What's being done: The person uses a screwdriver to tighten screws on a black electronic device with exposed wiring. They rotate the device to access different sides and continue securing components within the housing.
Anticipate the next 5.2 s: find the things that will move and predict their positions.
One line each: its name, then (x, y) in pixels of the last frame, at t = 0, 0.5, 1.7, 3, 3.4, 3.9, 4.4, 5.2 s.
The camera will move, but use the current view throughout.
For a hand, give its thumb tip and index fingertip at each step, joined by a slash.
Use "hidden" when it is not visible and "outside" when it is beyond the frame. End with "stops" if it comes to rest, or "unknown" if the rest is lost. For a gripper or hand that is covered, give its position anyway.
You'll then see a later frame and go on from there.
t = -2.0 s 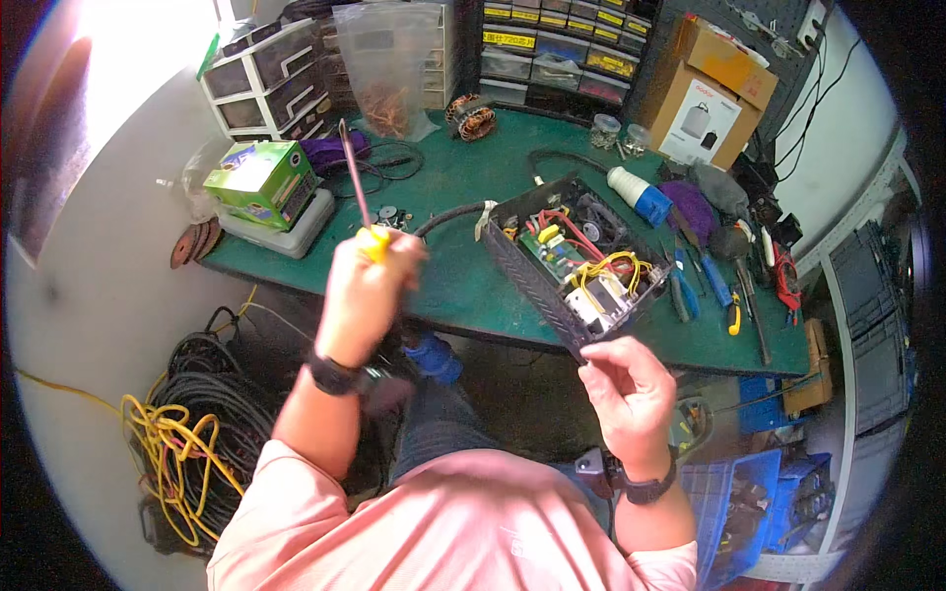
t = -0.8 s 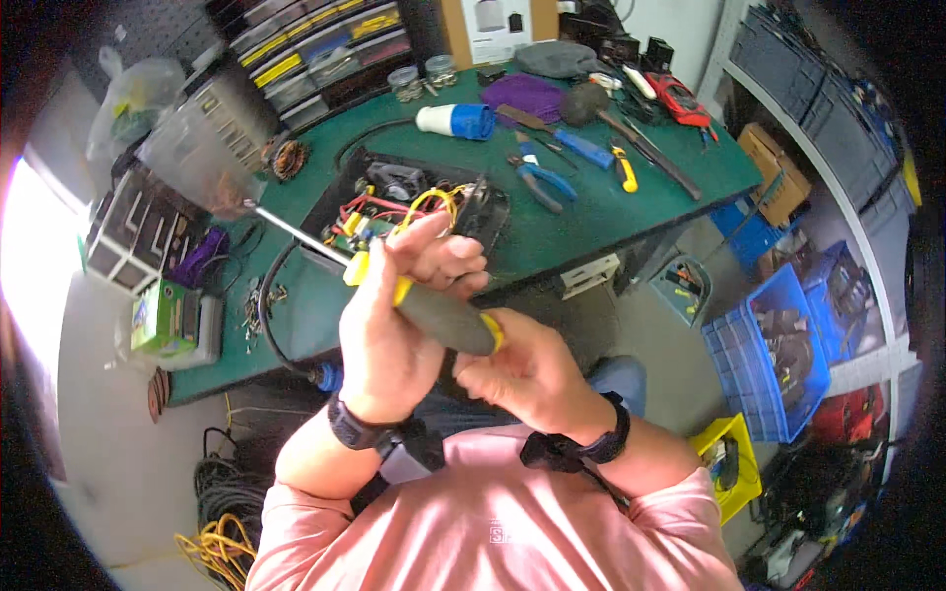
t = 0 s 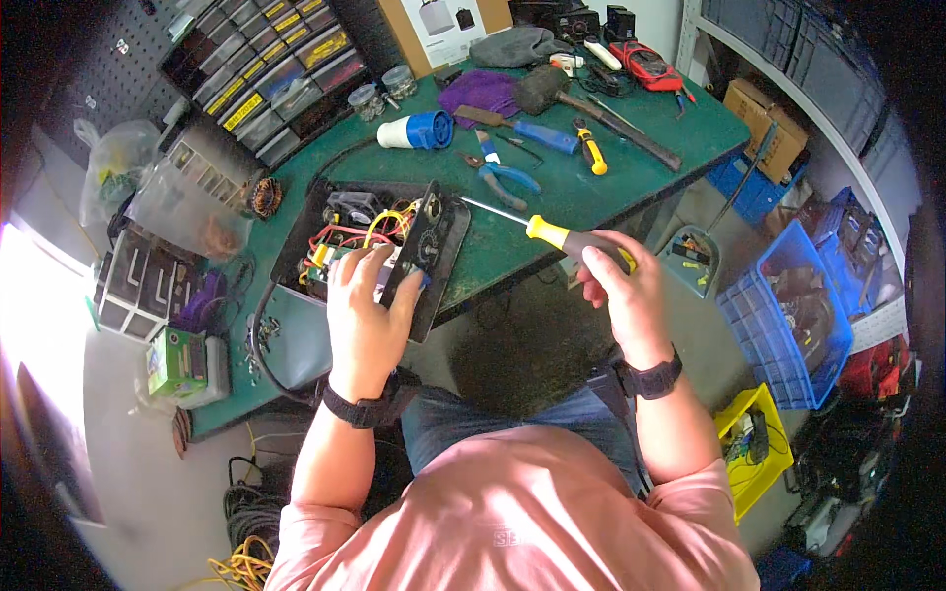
yellow and black screwdriver: (544, 230) (534, 228) (540, 216) (538, 211) (537, 217) (539, 209) (546, 212) (561, 207)
left hand: (409, 279)/(389, 253) (401, 279)/(395, 250) (400, 279)/(398, 252) (396, 279)/(400, 254) (398, 279)/(396, 255) (398, 277)/(400, 255) (404, 277)/(404, 255) (413, 277)/(409, 255)
right hand: (588, 249)/(586, 238) (578, 243)/(575, 236) (597, 204)/(585, 228) (590, 205)/(587, 210) (589, 214)/(589, 208) (591, 207)/(593, 191) (595, 205)/(601, 193) (610, 207)/(611, 192)

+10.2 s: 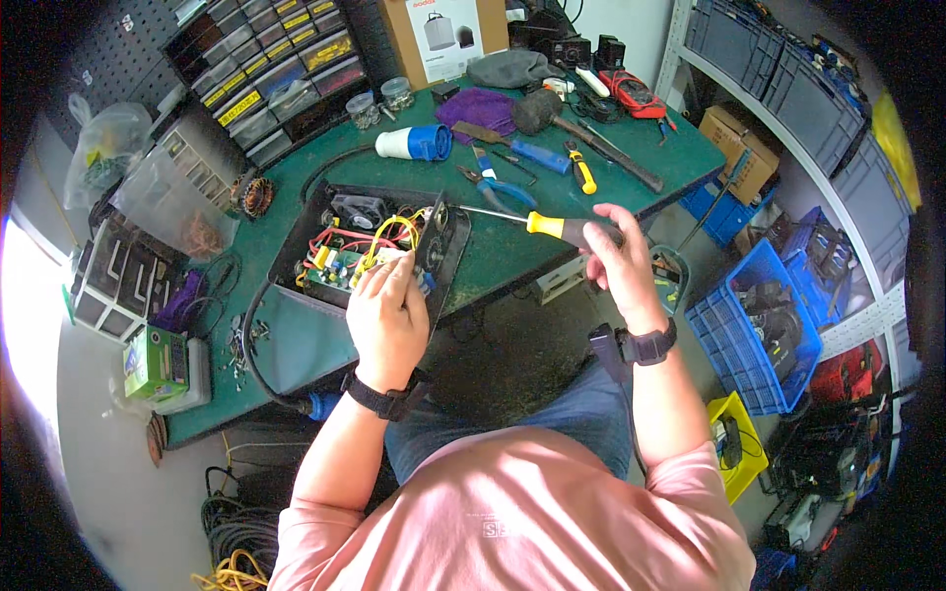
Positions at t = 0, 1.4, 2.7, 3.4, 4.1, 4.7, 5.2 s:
yellow and black screwdriver: (542, 225) (537, 225) (539, 214) (539, 210) (537, 206) (539, 206) (537, 199)
black electronic device with exposed wiring: (364, 251) (381, 267) (379, 261) stops
left hand: (408, 278)/(409, 256) (428, 211)/(432, 205) stops
right hand: (589, 231)/(593, 217) (574, 234)/(587, 209) (577, 219)/(588, 192) (580, 210)/(592, 184) (580, 204)/(591, 180) (581, 196)/(592, 171) (579, 194)/(583, 178)

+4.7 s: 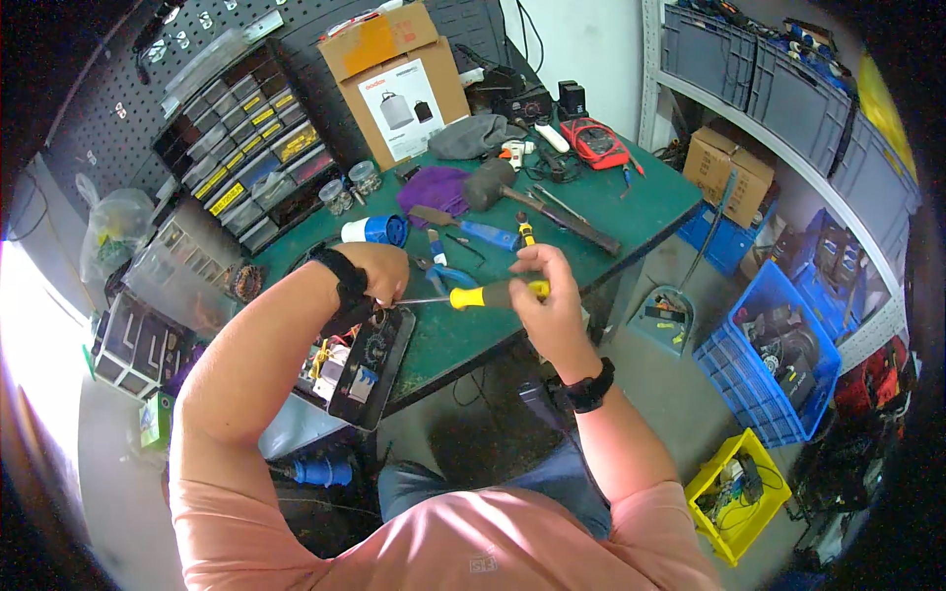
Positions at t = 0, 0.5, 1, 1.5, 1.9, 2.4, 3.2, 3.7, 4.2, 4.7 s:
yellow and black screwdriver: (466, 297) (464, 289) (466, 298) (467, 297) (467, 297) (469, 290) (469, 298) (467, 293) (473, 292) (547, 277)
left hand: (379, 305)/(386, 300) (380, 305)/(383, 299) (378, 304)/(386, 297) (377, 303)/(383, 297) (379, 303)/(383, 295) (382, 303)/(384, 295) (379, 302)/(386, 295) (379, 302)/(383, 294) (387, 298)/(388, 291) (318, 280)/(320, 271)
right hand: (507, 282)/(521, 252) (505, 279)/(515, 258) (511, 277)/(518, 263) (506, 282)/(518, 264) (505, 286)/(518, 261) (510, 279)/(518, 261) (511, 286)/(515, 267) (509, 290)/(514, 268) (512, 284)/(520, 264) (608, 270)/(604, 257)

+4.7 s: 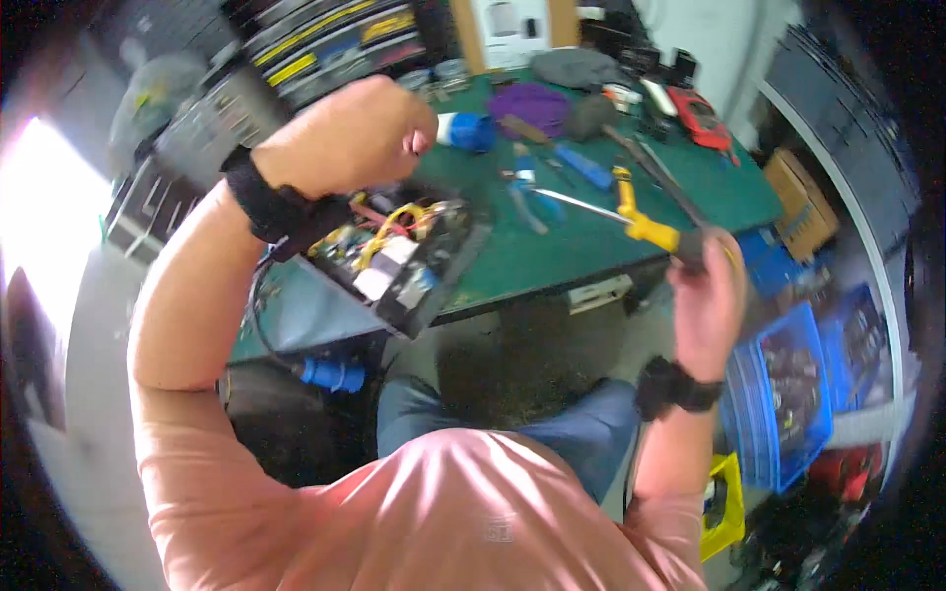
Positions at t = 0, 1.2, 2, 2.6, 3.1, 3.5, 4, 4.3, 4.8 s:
yellow and black screwdriver: (647, 229) (596, 319) (504, 360) (503, 359) (501, 361) (490, 368) (501, 366) (491, 379) (491, 368)
left hand: (402, 156)/(406, 146) (252, 275)/(240, 240) (406, 338)/(368, 278) (411, 323)/(384, 284) stops
right hand: (711, 245)/(707, 230) (638, 357)/(614, 340) (544, 381)/(542, 363) (541, 380)/(541, 363) (538, 387)/(543, 367) (533, 402)/(542, 361) (546, 388)/(534, 374) (525, 421)/(513, 382) (527, 411)/(525, 365)

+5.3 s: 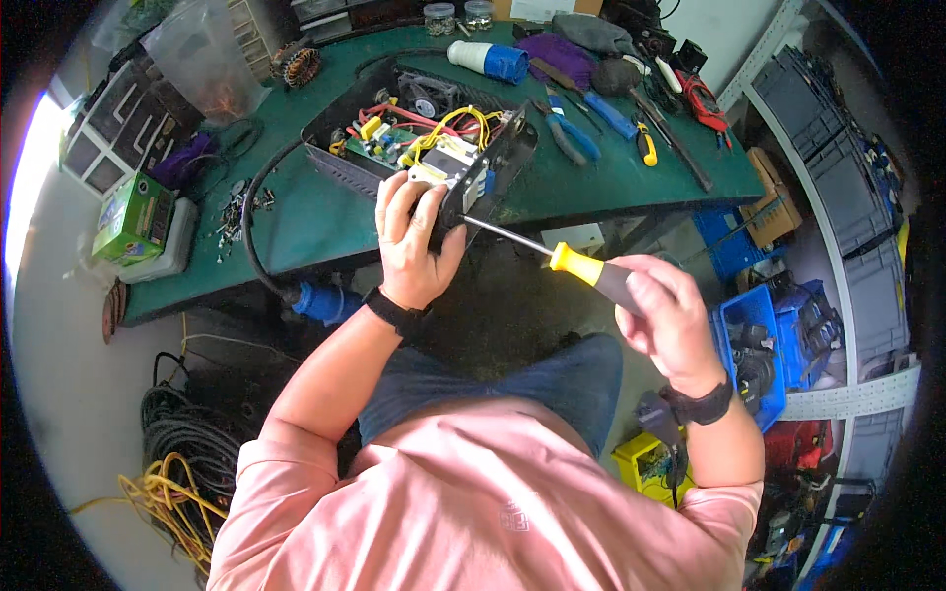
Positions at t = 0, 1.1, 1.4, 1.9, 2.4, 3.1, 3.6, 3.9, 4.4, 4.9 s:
yellow and black screwdriver: (573, 263) (590, 279) (591, 276) (587, 290) (584, 299) (586, 296) (583, 305) (578, 304) (576, 297) (574, 294)
left hand: (453, 228)/(442, 187) (473, 235)/(460, 195) (474, 234)/(462, 195) (471, 241)/(457, 204) (472, 244)/(457, 205) (471, 245)/(456, 209) (468, 244)/(453, 213) (469, 247)/(450, 214) (462, 245)/(449, 208) (457, 249)/(447, 210)
right hand: (633, 287)/(612, 272) (651, 278)/(618, 282) (616, 316)/(634, 278) (612, 325)/(638, 302) (616, 331)/(626, 298) (641, 309)/(637, 290) (634, 317)/(635, 302) (628, 322)/(628, 306) (623, 322)/(633, 292) (629, 315)/(630, 297)

